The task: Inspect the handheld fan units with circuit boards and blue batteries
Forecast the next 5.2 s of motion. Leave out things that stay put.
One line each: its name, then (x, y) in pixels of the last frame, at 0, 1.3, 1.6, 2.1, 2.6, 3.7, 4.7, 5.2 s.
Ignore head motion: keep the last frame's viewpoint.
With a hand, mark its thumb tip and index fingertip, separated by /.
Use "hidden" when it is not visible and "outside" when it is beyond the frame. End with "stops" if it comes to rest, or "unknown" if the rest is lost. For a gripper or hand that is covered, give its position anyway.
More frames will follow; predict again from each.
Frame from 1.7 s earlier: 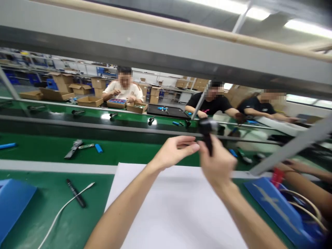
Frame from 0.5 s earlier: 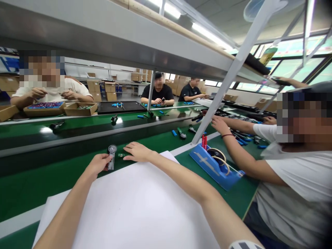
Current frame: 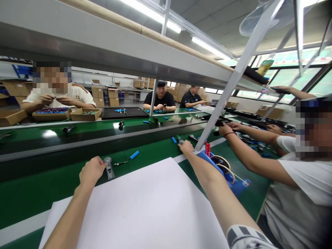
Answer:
black handheld fan with circuit board and blue battery: (181, 142) hidden hidden hidden hidden hidden (147, 156) (193, 146)
left hand: (109, 164)/(102, 166) (112, 144)/(107, 150) (114, 144)/(108, 151) (117, 151)/(111, 151) (121, 147)/(124, 137) (125, 150)/(126, 137) (139, 165)/(133, 152) (120, 157)/(119, 157)
right hand: (179, 142)/(183, 141) (110, 162)/(107, 164) (114, 162)/(109, 168) (121, 162)/(117, 174) (132, 155)/(128, 170) (131, 160)/(126, 173) (160, 156)/(159, 143) (183, 146)/(186, 136)

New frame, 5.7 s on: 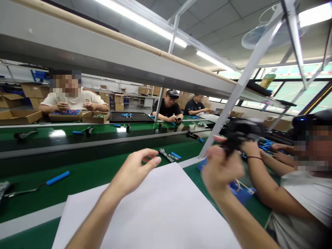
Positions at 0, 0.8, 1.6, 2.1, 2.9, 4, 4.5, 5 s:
black handheld fan with circuit board and blue battery: (236, 138) (127, 146) (117, 161) (112, 166) outside stops
black handheld fan with circuit board and blue battery: (193, 136) (193, 136) (193, 136) (193, 136) (193, 136) (132, 161) (140, 156) (127, 171)
left hand: (161, 156)/(158, 154) (122, 144)/(125, 149) (118, 161)/(113, 164) (109, 159)/(100, 165) (139, 159)/(133, 165) (148, 159)/(143, 159) (147, 162)/(140, 163) (139, 148)/(138, 159)
right hand: (194, 144)/(194, 136) (136, 145)/(133, 152) (128, 168)/(126, 159) (153, 144)/(151, 146) (187, 135)/(186, 136) (147, 151)/(141, 150) (145, 158)/(145, 159) (141, 159)/(137, 163)

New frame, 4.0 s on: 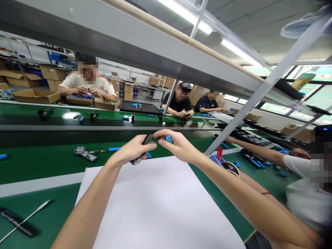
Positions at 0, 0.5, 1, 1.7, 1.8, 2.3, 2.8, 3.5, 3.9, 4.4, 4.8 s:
black handheld fan with circuit board and blue battery: (145, 147) (152, 144) (141, 155) (146, 120) (143, 119) (146, 119) (147, 120) (148, 120) (148, 122) (148, 122) (154, 126)
left hand: (160, 147)/(154, 147) (159, 150)/(151, 150) (154, 136)/(150, 146) (151, 129)/(150, 122) (151, 126)/(149, 121) (150, 126)/(150, 119) (151, 129)/(151, 122) (150, 131)/(150, 122) (151, 131)/(151, 123) (152, 131)/(152, 123) (155, 134)/(162, 122)
right hand: (160, 140)/(154, 138) (156, 146)/(156, 147) (154, 146)/(149, 150) (154, 125)/(155, 127) (151, 126)/(152, 128) (153, 129)/(153, 133) (153, 131)/(154, 133) (152, 133)/(151, 132) (153, 133)/(151, 134) (153, 135)/(152, 137) (158, 141)/(161, 146)

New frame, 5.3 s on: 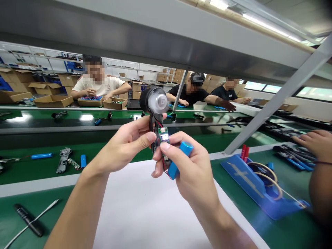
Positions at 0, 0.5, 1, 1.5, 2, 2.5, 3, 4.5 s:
left hand: (160, 132)/(169, 117) (161, 131)/(169, 118) (161, 131)/(167, 114) (165, 133)/(165, 119) (168, 132)/(166, 122) (164, 130)/(167, 120) (164, 135)/(166, 122) (178, 138)/(175, 127)
right hand: (162, 142)/(166, 149) (161, 141)/(166, 150) (160, 137)/(161, 142) (159, 137)/(161, 142) (160, 136)/(162, 142) (160, 136)/(160, 140) (171, 137)/(166, 119) unknown

